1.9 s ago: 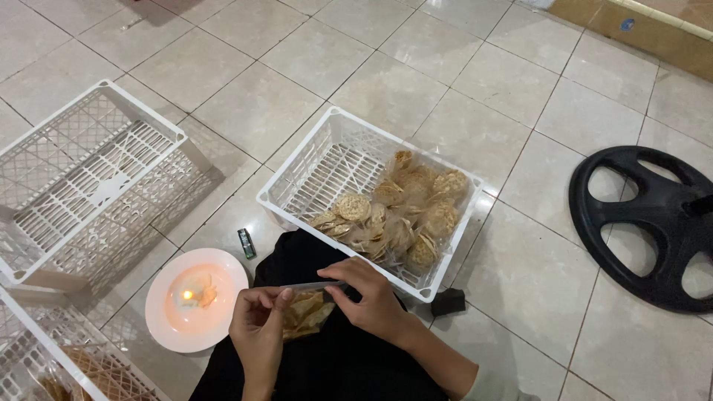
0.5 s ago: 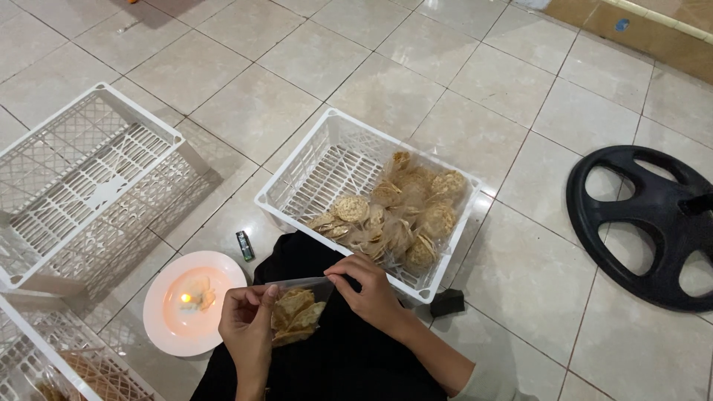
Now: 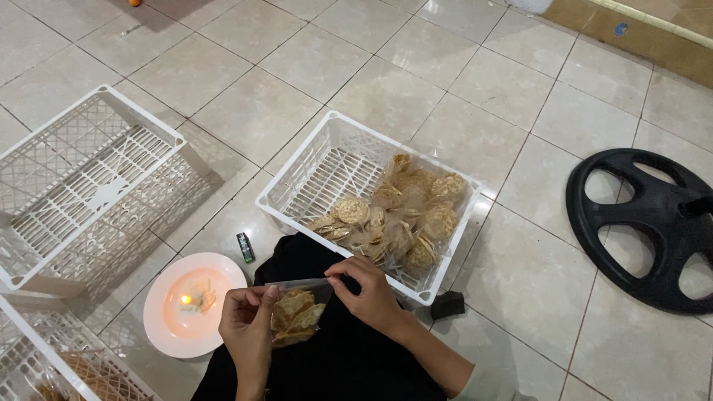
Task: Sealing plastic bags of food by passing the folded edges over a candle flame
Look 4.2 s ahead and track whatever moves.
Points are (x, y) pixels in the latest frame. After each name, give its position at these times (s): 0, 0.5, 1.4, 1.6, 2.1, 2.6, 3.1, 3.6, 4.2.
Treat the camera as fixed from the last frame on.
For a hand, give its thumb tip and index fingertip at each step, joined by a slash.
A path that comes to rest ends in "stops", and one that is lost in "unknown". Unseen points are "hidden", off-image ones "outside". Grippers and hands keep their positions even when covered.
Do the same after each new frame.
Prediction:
clear plastic bag of round chips: (296, 313) (294, 313) (290, 313) (290, 313) (286, 313) (262, 316) (218, 351) (219, 344) (225, 339)
left hand: (270, 289)/(257, 306) (270, 288)/(257, 305) (267, 288)/(253, 304) (267, 288)/(253, 304) (261, 290)/(247, 305) (226, 295)/(216, 316) (167, 334)/(160, 350) (175, 334)/(165, 344) (187, 325)/(190, 326)
right hand: (330, 276)/(327, 276) (331, 278)/(328, 278) (325, 283)/(330, 287) (324, 282)/(332, 287) (321, 285)/(323, 284) (292, 281)/(286, 282) (220, 300)/(223, 306) (215, 303)/(215, 307) (215, 301)/(216, 305)

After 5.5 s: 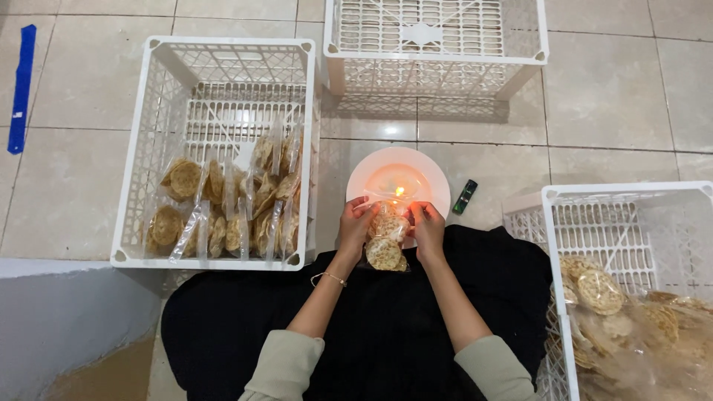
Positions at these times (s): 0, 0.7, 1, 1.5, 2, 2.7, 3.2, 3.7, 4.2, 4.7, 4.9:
clear plastic bag of round chips: (388, 234) (390, 235) (390, 235) (406, 253) (544, 367) outside (502, 369) (402, 294) (378, 258) (373, 254) (376, 248)
left hand: (378, 204)/(365, 198) (380, 207)/(368, 199) (382, 207)/(370, 199) (394, 209)/(392, 205) (563, 315)/(554, 319) (627, 394)/(618, 396) (521, 322)/(513, 324) (411, 249)/(408, 245) (377, 214)/(377, 214) (363, 211)/(364, 211) (365, 204)/(366, 205)
right hand: (413, 205)/(409, 208) (416, 205)/(411, 209) (418, 207)/(413, 211) (442, 223)/(435, 226) (613, 362)/(615, 347) outside (551, 354)/(574, 329) (440, 273)/(439, 260) (403, 227)/(401, 227) (398, 222)/(392, 219) (395, 218)/(390, 220)

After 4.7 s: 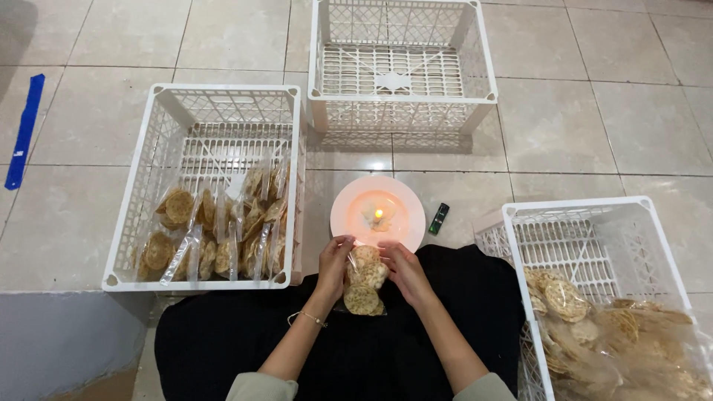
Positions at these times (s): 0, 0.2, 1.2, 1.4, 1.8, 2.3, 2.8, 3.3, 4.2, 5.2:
clear plastic bag of round chips: (364, 277) (367, 272) (376, 258) (377, 257) (378, 254) (379, 255) (381, 255) (384, 256) (374, 258) (381, 257)
left hand: (353, 236)/(354, 237) (355, 231)/(356, 232) (368, 231)/(359, 229) (370, 231)/(362, 230) (368, 229)/(361, 228) (370, 229)/(362, 228) (372, 229)/(365, 226) (377, 231)/(370, 228) (363, 224)/(358, 219) (370, 224)/(374, 227)
right hand: (386, 246)/(380, 244) (383, 243)/(379, 245) (388, 228)/(385, 230) (390, 226)/(386, 229) (391, 223)/(387, 226) (392, 223)/(388, 226) (395, 222)/(390, 226) (399, 223)/(393, 227) (390, 226)/(384, 231) (395, 228)/(398, 225)

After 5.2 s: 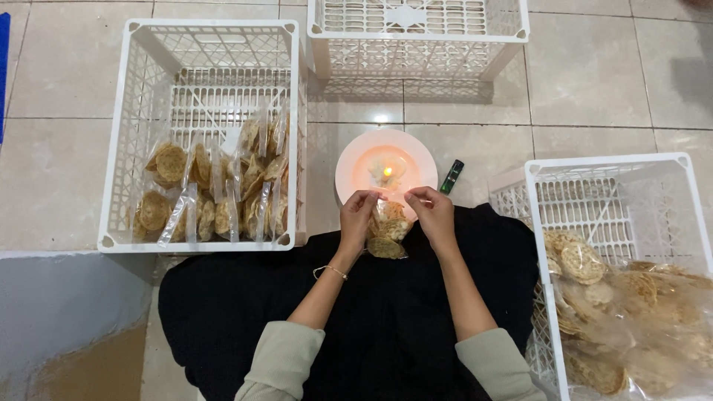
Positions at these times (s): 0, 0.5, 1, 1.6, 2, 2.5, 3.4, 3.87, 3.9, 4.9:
left hand: (377, 191)/(381, 194) (383, 196)/(378, 185) (382, 196)/(381, 197) (371, 190)/(371, 195) (368, 192)/(366, 186) (389, 206)/(370, 191) (371, 183)/(367, 179) (371, 178)/(373, 181) (371, 178)/(373, 181) (376, 182)/(378, 184)
right hand: (404, 194)/(407, 191) (399, 199)/(402, 199) (394, 203)/(390, 191) (399, 197)/(411, 174) (397, 192)/(396, 195) (404, 188)/(402, 190) (401, 186)/(399, 192) (405, 185)/(403, 189) (405, 185)/(403, 189) (411, 186)/(409, 191)

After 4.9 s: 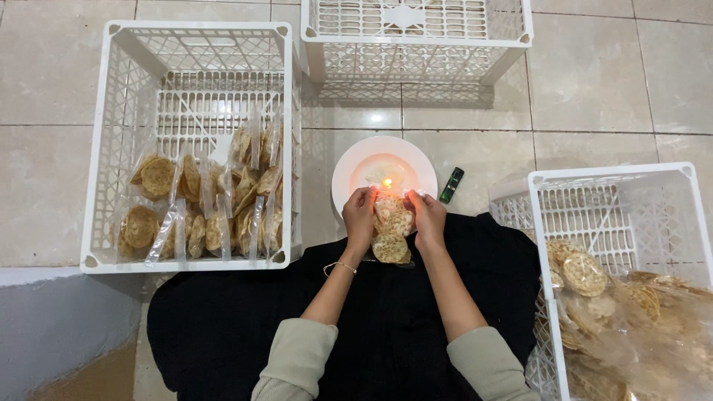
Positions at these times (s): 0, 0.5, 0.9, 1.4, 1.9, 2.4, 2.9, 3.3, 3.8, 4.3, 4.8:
clear plastic bag of round chips: (392, 228) (394, 228) (395, 228) (392, 228) (387, 227) (392, 225) (390, 225) (388, 226) (379, 219) stops
left hand: (373, 187)/(376, 189) (375, 189)/(379, 191) (377, 188)/(381, 190) (373, 186)/(377, 189) (368, 185)/(373, 187) (388, 193)/(391, 197) (390, 197)/(393, 198) (391, 196)/(392, 199) (365, 182)/(369, 184) stops
right hand: (409, 192)/(407, 196) (413, 192)/(410, 197) (415, 193)/(413, 197) (411, 192)/(408, 195) (406, 190)/(403, 195) (403, 206)/(410, 195) (403, 203)/(409, 180) (398, 203)/(399, 185) (399, 190)/(403, 184) (396, 187)/(396, 191) (395, 183)/(398, 192)

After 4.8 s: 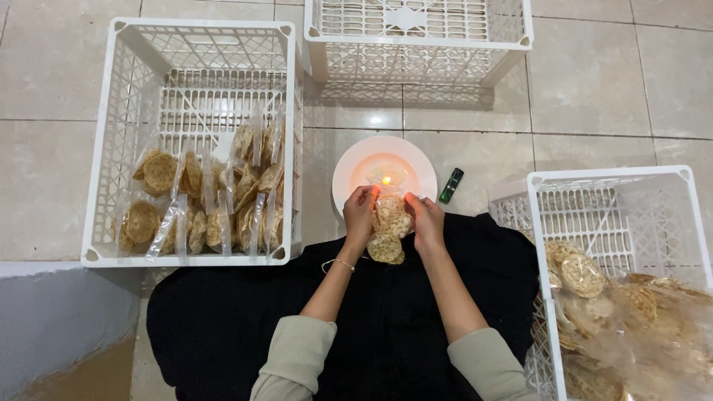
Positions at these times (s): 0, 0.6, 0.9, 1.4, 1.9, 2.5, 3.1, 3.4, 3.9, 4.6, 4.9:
clear plastic bag of round chips: (389, 227) (392, 225) (396, 224) (398, 223) (400, 225) (407, 226) (511, 309) outside outside outside outside
left hand: (375, 187)/(378, 188) (379, 185)/(382, 185) (382, 184)/(385, 185) (385, 185)/(388, 187) (387, 187)/(391, 189) (399, 189)/(402, 192) (534, 295)/(536, 296) (608, 382)/(622, 383) outside outside (590, 381)/(584, 382)
right hand: (405, 191)/(407, 200) (409, 190)/(410, 198) (413, 191)/(414, 197) (416, 191)/(417, 196) (420, 192)/(421, 197) (427, 199)/(430, 198) (528, 292)/(540, 276) (638, 400)/(637, 393) outside outside outside

